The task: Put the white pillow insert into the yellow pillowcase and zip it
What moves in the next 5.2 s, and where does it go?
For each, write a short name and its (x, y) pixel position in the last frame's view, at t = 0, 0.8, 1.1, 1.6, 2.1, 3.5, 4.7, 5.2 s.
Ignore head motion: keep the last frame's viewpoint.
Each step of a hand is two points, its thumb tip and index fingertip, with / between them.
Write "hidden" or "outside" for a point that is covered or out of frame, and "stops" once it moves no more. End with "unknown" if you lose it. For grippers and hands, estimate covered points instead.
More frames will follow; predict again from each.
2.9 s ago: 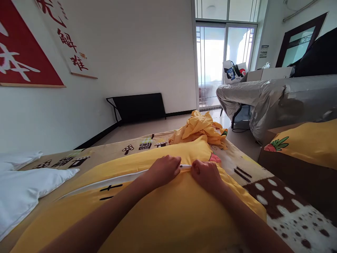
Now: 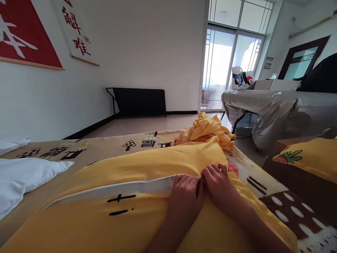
pillow in yellow zippered pillowcase: (155, 207) (153, 205) (158, 207) (159, 207) (137, 230) (150, 236) (151, 232) (147, 236)
left hand: (200, 181)/(201, 186) (172, 180)/(173, 189) (159, 175)/(159, 184) (133, 180)/(135, 186) (112, 194)/(116, 201) (28, 240)/outside outside outside
right hand: (208, 179)/(203, 182) (210, 177)/(206, 181) (211, 174)/(206, 178) (206, 168)/(202, 171) (149, 186)/(147, 187) (101, 222)/(104, 216) (98, 223)/(104, 220) (100, 223)/(104, 220)

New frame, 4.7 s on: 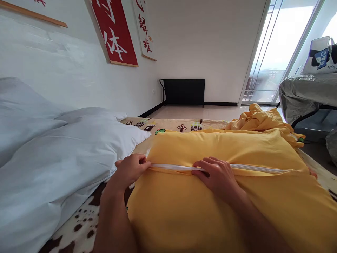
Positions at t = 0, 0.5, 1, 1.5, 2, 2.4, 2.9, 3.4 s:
pillow in yellow zippered pillowcase: (229, 190) (229, 190) (230, 190) (228, 190) (228, 189) (227, 189) (215, 183) (216, 181)
left hand: (148, 162)/(144, 169) (151, 167)/(153, 168) (155, 168)/(151, 169) (150, 171)/(150, 173) (153, 165)/(150, 167) (175, 165)/(177, 165) (185, 152)/(182, 159) (168, 152)/(161, 158)
right hand: (194, 170)/(194, 170) (196, 170)/(196, 169) (192, 181)/(194, 168) (196, 180)/(193, 168) (206, 168)/(202, 171) (208, 168)/(205, 172) (225, 158)/(226, 163) (272, 159)/(274, 163)

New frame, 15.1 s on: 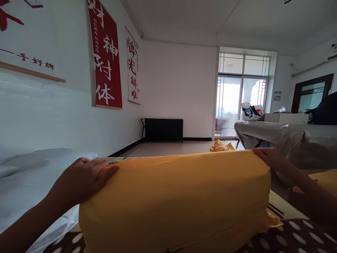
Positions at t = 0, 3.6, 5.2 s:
pillow in yellow zippered pillowcase: (179, 200) (189, 207) (188, 216)
left hand: (113, 170)/(109, 175) (161, 193)/(164, 183) (121, 202)/(116, 208)
right hand: (252, 149)/(251, 155) (213, 190)/(209, 180) (268, 216)/(266, 222)

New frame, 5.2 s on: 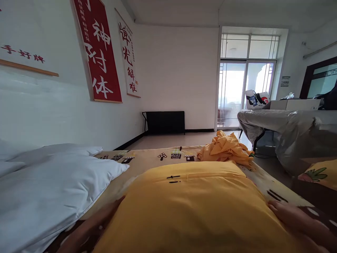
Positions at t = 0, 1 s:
left hand: (122, 193)/(119, 198) (152, 177)/(152, 172)
right hand: (269, 205)/(267, 210) (236, 174)/(234, 167)

